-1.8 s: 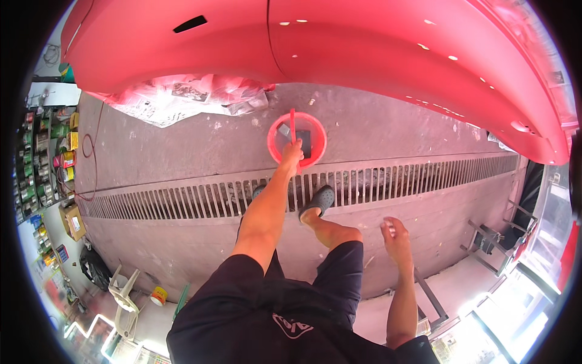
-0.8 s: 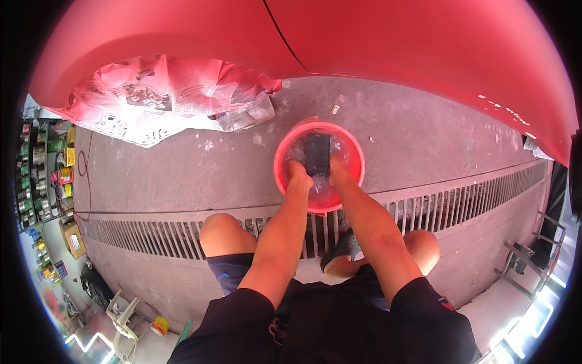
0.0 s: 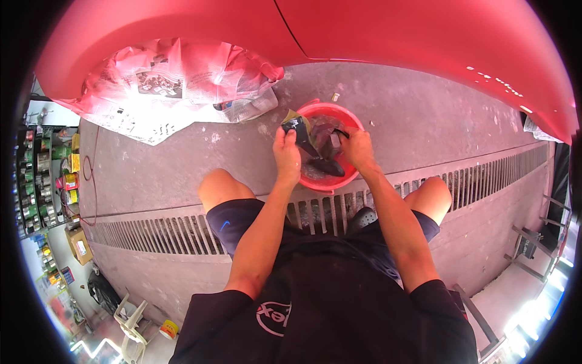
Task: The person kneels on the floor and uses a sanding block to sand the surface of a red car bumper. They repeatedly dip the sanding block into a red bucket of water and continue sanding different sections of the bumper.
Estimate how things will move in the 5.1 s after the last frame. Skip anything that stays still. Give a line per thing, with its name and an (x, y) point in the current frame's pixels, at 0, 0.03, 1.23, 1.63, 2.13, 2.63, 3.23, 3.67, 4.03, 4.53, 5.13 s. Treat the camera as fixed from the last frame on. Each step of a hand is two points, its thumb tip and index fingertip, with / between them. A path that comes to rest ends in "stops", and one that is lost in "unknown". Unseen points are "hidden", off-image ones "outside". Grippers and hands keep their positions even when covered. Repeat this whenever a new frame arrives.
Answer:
black sandpaper sheet with tan backing: (298, 133) (295, 129) (322, 135) (317, 121) (312, 135) (317, 124) (322, 133) (328, 132) (327, 123) (324, 120) (287, 121)
black sandpaper sheet with tan backing: hidden hidden hidden hidden hidden hidden hidden hidden hidden (341, 115) (334, 125)
left hand: (294, 129)/(295, 120) (291, 128)/(291, 119) (312, 140)/(313, 116) (326, 137)/(320, 110) (313, 137)/(318, 122) (319, 128)/(310, 118) (321, 136)/(312, 134) (335, 149)/(320, 127) (330, 139)/(322, 125) (330, 135)/(320, 120) (263, 126)/(271, 123)
right hand: (339, 136)/(339, 131) (339, 134)/(340, 130) (331, 117)/(334, 122) (332, 101)/(323, 109) (322, 122)/(319, 124) (327, 119)/(330, 115) (333, 116)/(335, 130) (334, 135)/(333, 143) (336, 131)/(333, 124) (331, 131)/(327, 128) (353, 126)/(351, 129)

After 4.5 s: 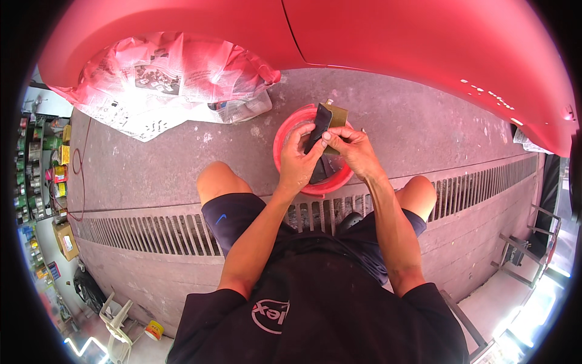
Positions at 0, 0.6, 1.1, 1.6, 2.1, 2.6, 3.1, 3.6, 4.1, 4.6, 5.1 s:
black sandpaper sheet with tan backing: (319, 126) (281, 125) (279, 126) (286, 123) (314, 133) (313, 125) (286, 124) (311, 142) hidden hidden hidden
black sandpaper sheet with tan backing: (336, 122) (329, 131) (330, 163) (330, 163) (330, 163) (330, 163) hidden hidden hidden hidden hidden
left hand: (324, 141)/(315, 126) (258, 128)/(266, 126) (247, 131)/(258, 125) (256, 129)/(266, 124) (299, 129)/(305, 129) (311, 136)/(308, 133) (285, 128)/(288, 111) (318, 146)/(325, 125) unknown
right hand: (326, 136)/(321, 133) (346, 133)/(345, 136) (323, 134)/(320, 131) (329, 131)/(326, 124) (316, 134)/(318, 124) (319, 137)/(316, 123) (344, 119)/(344, 117) (329, 122)/(337, 124) (326, 124)/(334, 127) stops

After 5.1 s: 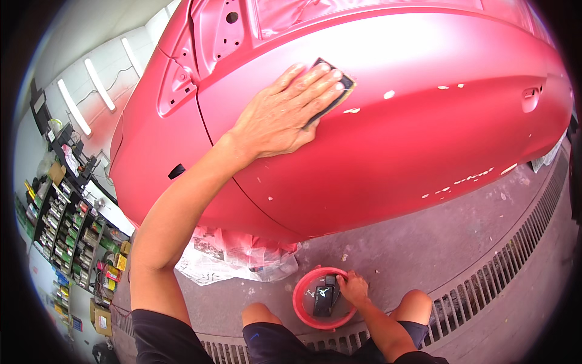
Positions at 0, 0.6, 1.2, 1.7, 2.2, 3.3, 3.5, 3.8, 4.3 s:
black sandpaper sheet with tan backing: (323, 91) (311, 97) (305, 97) (334, 92) (305, 107) (328, 87) (300, 106) (303, 106) (330, 93)
left hand: (305, 120)/(335, 87) (303, 125)/(327, 87) (319, 119)/(328, 78) (333, 127)/(345, 84) (318, 129)/(327, 85) (332, 122)/(338, 75) (316, 133)/(323, 87) (315, 132)/(324, 90) (330, 128)/(343, 86)

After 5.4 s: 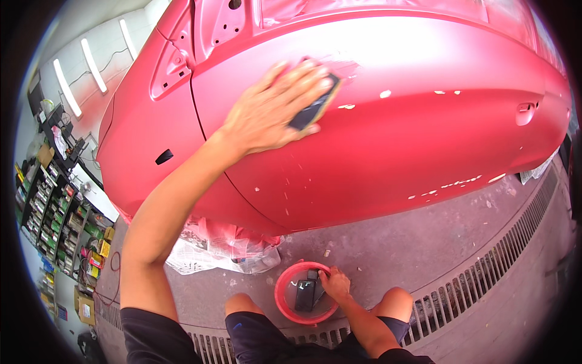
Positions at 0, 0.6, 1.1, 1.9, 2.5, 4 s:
black sandpaper sheet with tan backing: (311, 96) (327, 90) (285, 108) (322, 94) (308, 283) (303, 226)
left hand: (320, 129)/(328, 81) (328, 128)/(336, 82) (301, 138)/(306, 89) (328, 124)/(340, 81) (299, 279)/(308, 280) (297, 276)/(286, 272)
right hand: (320, 273)/(330, 273) (319, 273)/(329, 272) (320, 272)/(331, 271) (318, 272)/(329, 271) (310, 278)/(304, 279) (308, 226)/(281, 206)

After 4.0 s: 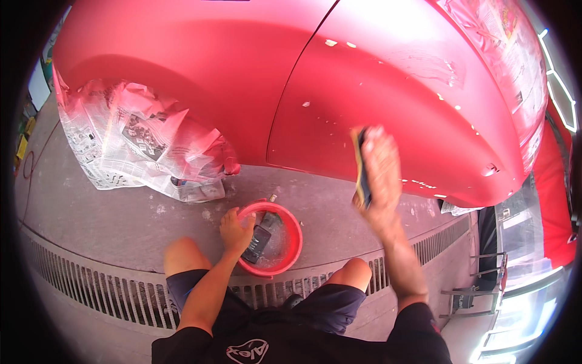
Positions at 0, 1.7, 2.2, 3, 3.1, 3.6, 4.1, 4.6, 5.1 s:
black sandpaper sheet with tan backing: (364, 168) (365, 64) (367, 63) (357, 59) (373, 74) (353, 58) (363, 66) (359, 69) (345, 61)
right hand: (356, 169)/(360, 139) (351, 84)/(351, 46) (351, 84)/(350, 45) (348, 88)/(340, 46) (355, 93)/(347, 53) (348, 87)/(338, 45) (348, 91)/(342, 51) (338, 87)/(334, 52) (337, 88)/(328, 54)

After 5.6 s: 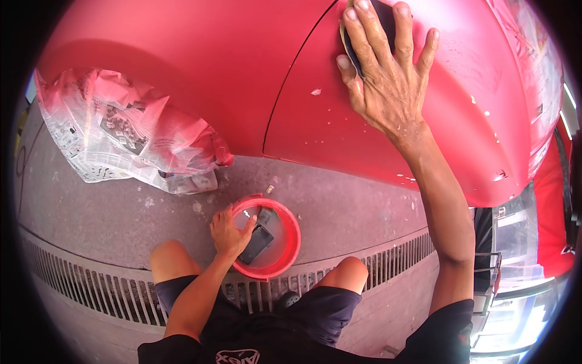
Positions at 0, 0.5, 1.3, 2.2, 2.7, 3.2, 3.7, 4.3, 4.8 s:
black sandpaper sheet with tan backing: (368, 35) (387, 38) (380, 52) (397, 62) (364, 37) (366, 44) (389, 51) (387, 60) (375, 49)
right hand: (348, 63)/(347, 18) (363, 61)/(366, 17) (344, 75)/(344, 29) (362, 83)/(363, 38) (348, 71)/(345, 21) (351, 75)/(339, 29) (362, 77)/(358, 28) (370, 89)/(348, 38) (370, 91)/(352, 39)

